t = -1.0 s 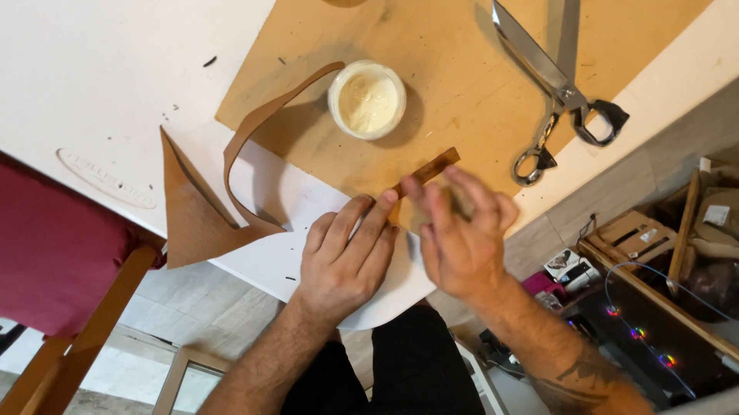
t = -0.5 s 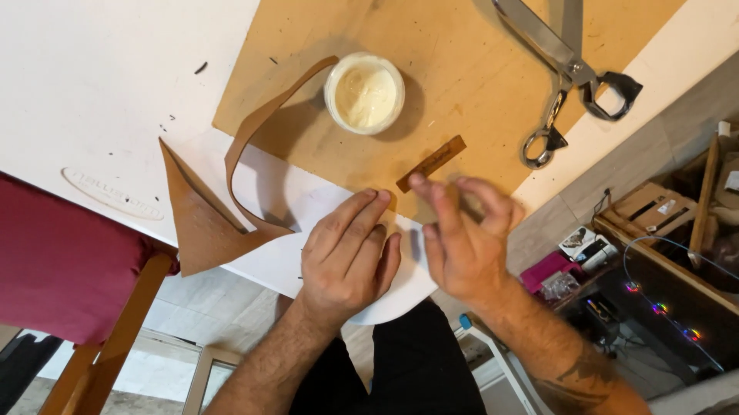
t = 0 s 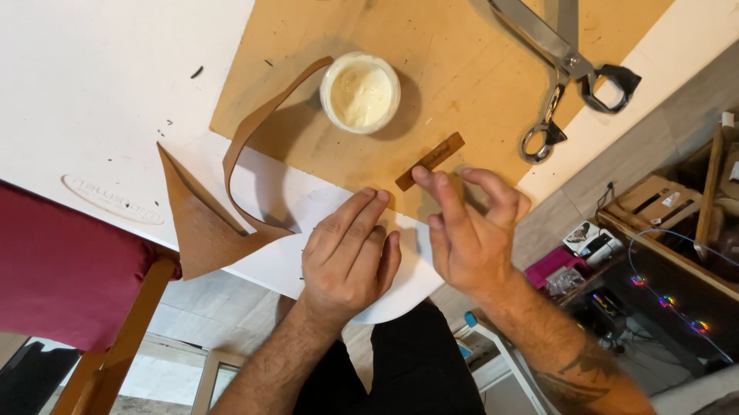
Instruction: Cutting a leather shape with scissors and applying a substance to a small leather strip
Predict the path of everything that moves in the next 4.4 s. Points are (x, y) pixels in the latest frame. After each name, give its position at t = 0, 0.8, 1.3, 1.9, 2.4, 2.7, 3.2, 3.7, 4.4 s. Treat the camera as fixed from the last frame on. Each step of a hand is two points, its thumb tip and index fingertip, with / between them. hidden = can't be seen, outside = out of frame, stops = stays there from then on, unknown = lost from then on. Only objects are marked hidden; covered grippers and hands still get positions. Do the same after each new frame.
left hand: (400, 229)/(388, 233) (410, 230)/(396, 232) (419, 227)/(392, 232) (409, 226)/(392, 233) (404, 223)/(393, 228) (404, 226)/(399, 232) (394, 204)/(394, 204) (389, 211)/(393, 204) (396, 206)/(398, 203)
right hand: (432, 217)/(433, 171) (417, 246)/(431, 193) (451, 210)/(483, 141) (483, 224)/(485, 212) (429, 217)/(430, 195) (473, 195)/(487, 180) (439, 208)/(441, 179) (432, 197)/(420, 169) (503, 171)/(498, 152)

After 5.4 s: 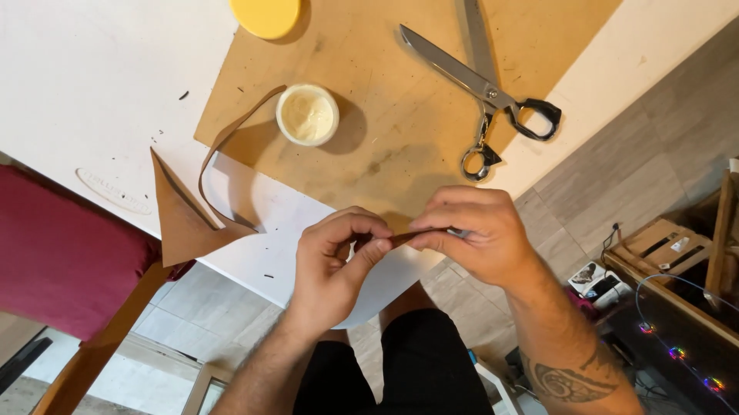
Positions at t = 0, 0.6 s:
small brown leather strip: (416, 235) (401, 216)
left hand: (389, 237)/(391, 237) (366, 218)/(371, 218)
right hand: (404, 240)/(406, 231) (433, 186)/(423, 193)

